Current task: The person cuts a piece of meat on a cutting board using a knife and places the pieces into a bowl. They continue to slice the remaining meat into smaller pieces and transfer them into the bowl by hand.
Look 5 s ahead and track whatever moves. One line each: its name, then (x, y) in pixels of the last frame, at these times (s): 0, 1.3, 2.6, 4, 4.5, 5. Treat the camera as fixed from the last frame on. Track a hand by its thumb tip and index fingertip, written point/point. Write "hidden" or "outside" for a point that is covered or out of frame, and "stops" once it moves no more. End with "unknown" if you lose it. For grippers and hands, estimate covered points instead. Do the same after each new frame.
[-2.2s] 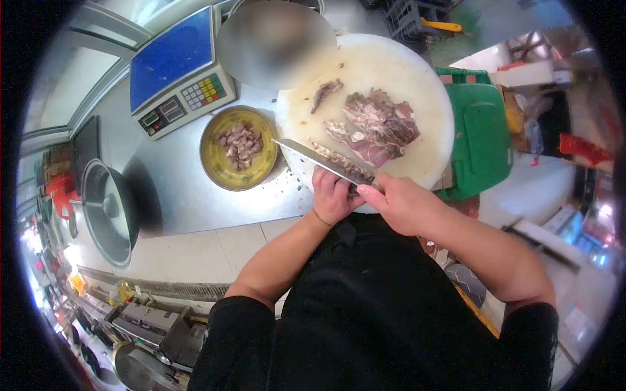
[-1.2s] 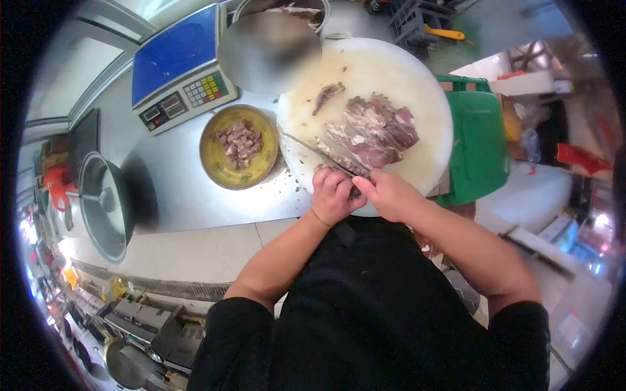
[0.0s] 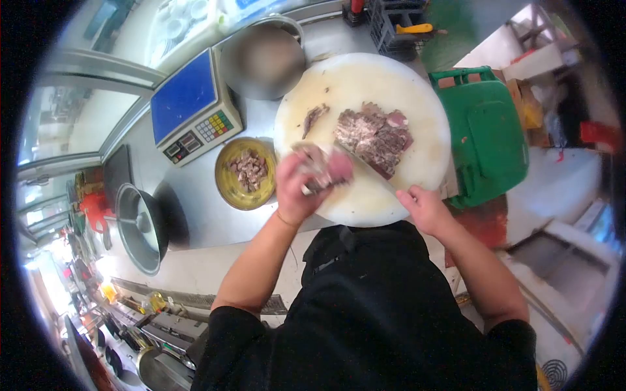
cleaver with black handle: (379, 180) (408, 195) (368, 189) (360, 212) (371, 214) (365, 207)
dark chunk of meat: (324, 167) (343, 91) stops
pink slice of meat: hidden (343, 188) (337, 185) (331, 198) (325, 197) (327, 191)
left hand: (330, 184)/(313, 169) (330, 204)/(342, 196) (355, 193)/(357, 184) (336, 214)/(339, 197) (326, 214)/(321, 191) (317, 210)/(317, 183)
right hand: (397, 194)/(410, 205) (428, 237)/(428, 237) (383, 212)/(393, 218) (379, 238)/(390, 241) (391, 237)/(399, 246) (387, 233)/(395, 238)

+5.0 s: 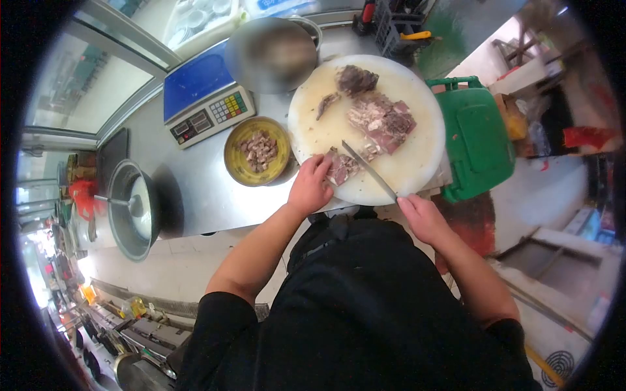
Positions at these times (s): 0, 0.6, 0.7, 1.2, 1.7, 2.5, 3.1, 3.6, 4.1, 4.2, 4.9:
cleaver with black handle: (378, 178) (369, 168) (367, 174) (349, 153) (336, 155) (366, 181) (375, 180) (355, 179) (339, 168) (340, 168) (343, 179)
left hand: (328, 187)/(330, 159) (350, 194)/(349, 164) (351, 194)/(353, 168) (346, 194)/(351, 170) (344, 195)/(349, 172) (332, 184)/(342, 173) (330, 185)/(340, 168) (333, 195)/(337, 175) (328, 186)/(332, 168) (330, 187)/(335, 169) (331, 194)/(338, 178)
right hand: (400, 200)/(405, 210) (389, 191)/(397, 202) (389, 195)/(398, 206) (370, 175)/(381, 185) (358, 174)/(370, 184) (391, 202)/(403, 207) (399, 196)/(406, 207) (381, 195)/(394, 202) (364, 183)/(379, 191) (366, 184)/(382, 192) (366, 194)/(386, 201)

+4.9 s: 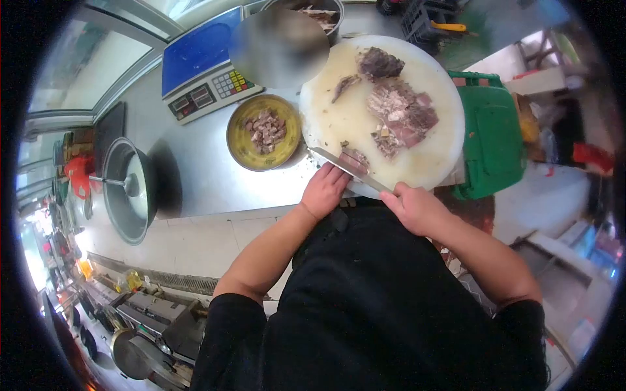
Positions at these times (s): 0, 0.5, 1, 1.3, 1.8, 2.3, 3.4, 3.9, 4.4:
cleaver with black handle: (358, 174) (336, 156) (358, 181) (341, 172) (394, 160) (401, 169) (386, 176) (357, 144) (361, 161)
left hand: (342, 185)/(351, 169) (340, 186)/(349, 170) (339, 187)/(344, 177) (338, 189)/(342, 179) (340, 181)/(358, 140) (356, 179)/(371, 149) (366, 172)/(362, 151) (365, 174)/(360, 152) (362, 176)/(356, 155)
right hand: (382, 195)/(400, 201) (365, 175)/(380, 181) (381, 199)/(399, 203) (363, 192)/(380, 195) (414, 194)/(413, 202) (421, 202)/(419, 208) (409, 201)/(414, 210) (380, 169)/(389, 179) (380, 187)/(392, 195)

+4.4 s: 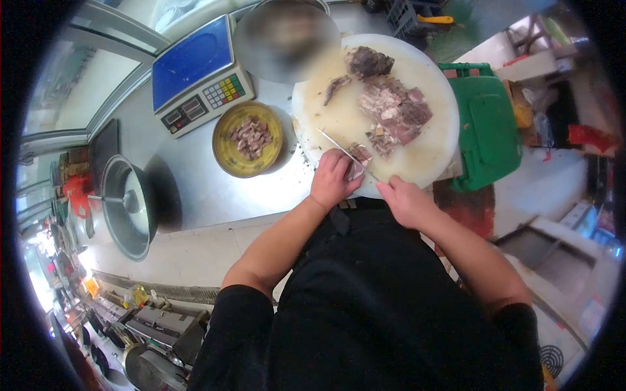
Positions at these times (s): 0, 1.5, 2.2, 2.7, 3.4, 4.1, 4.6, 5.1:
cleaver with black handle: (357, 162) (335, 157) (338, 168) (351, 159) (422, 163) (410, 171) (351, 157) (290, 144)
pink slice of meat: (356, 161) (353, 160) (352, 160) (361, 152) (377, 149) (384, 148) (325, 121) (252, 141)
left hand: (359, 176)/(352, 156) (352, 184)/(344, 166) (345, 182)/(339, 172) (345, 183)/(343, 169) (380, 175)/(375, 131) (395, 166)/(389, 129) (338, 134)/(309, 101) (231, 140)/(228, 135)
right hand: (379, 187)/(391, 193) (364, 182)/(376, 191) (364, 190)/(377, 199) (379, 188)/(383, 189) (440, 194)/(441, 201) (430, 182)/(413, 202) (373, 154)/(366, 180) (314, 153)/(321, 175)

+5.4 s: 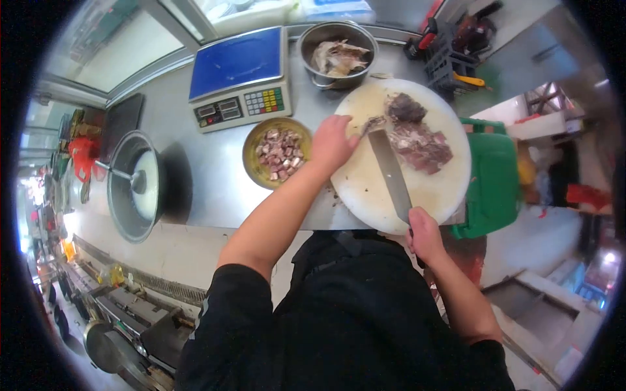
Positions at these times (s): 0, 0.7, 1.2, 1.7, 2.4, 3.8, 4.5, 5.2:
cleaver with black handle: (393, 182) (407, 207) (397, 196) (389, 198) (389, 203) (410, 198) (358, 179) (436, 215)
narrow strip of meat: (371, 124) (376, 185) (371, 187) (363, 185) (363, 184) (377, 177) (272, 157) hidden
left hand: (351, 132)/(347, 120) (376, 186)/(371, 181) (373, 186)/(365, 184) (366, 194)/(357, 185) (359, 197)/(359, 188) (378, 194)/(373, 164) (277, 161)/(271, 157) (423, 161)/(427, 149)
right hand: (408, 211)/(404, 225) (427, 234)/(426, 239) (415, 220)/(417, 229) (407, 221)/(414, 229) (409, 225)/(414, 234) (432, 212)/(417, 228) (383, 199)/(382, 213) (445, 255)/(443, 254)

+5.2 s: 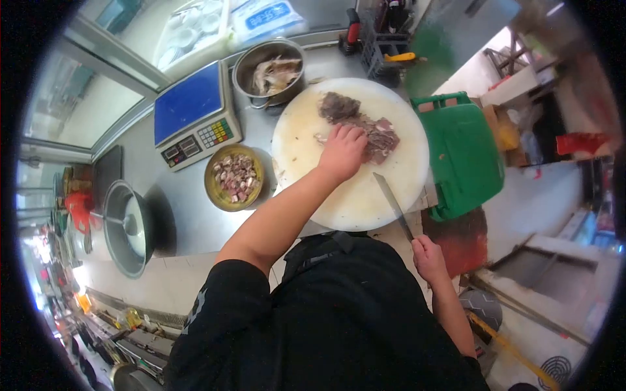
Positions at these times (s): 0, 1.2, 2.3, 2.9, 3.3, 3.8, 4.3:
cleaver with black handle: (394, 203) (360, 195) (332, 184) (318, 179) (313, 182) (337, 192) (327, 200)
fat-streaked slice of meat: (335, 140) (327, 184) (324, 192) (319, 198) (315, 200) (318, 198) (317, 194)
left hand: (363, 152)/(364, 139) (331, 204)/(337, 180) (328, 208)/(331, 186) (323, 216)/(321, 195) (319, 217)/(313, 197) (310, 209)/(314, 193) (325, 210)/(322, 193)
right hand: (412, 242)/(413, 241) (382, 215)/(392, 220) (354, 204)/(368, 210) (341, 196)/(355, 204) (333, 201)/(349, 207) (362, 210)/(374, 218) (347, 218)/(365, 222)

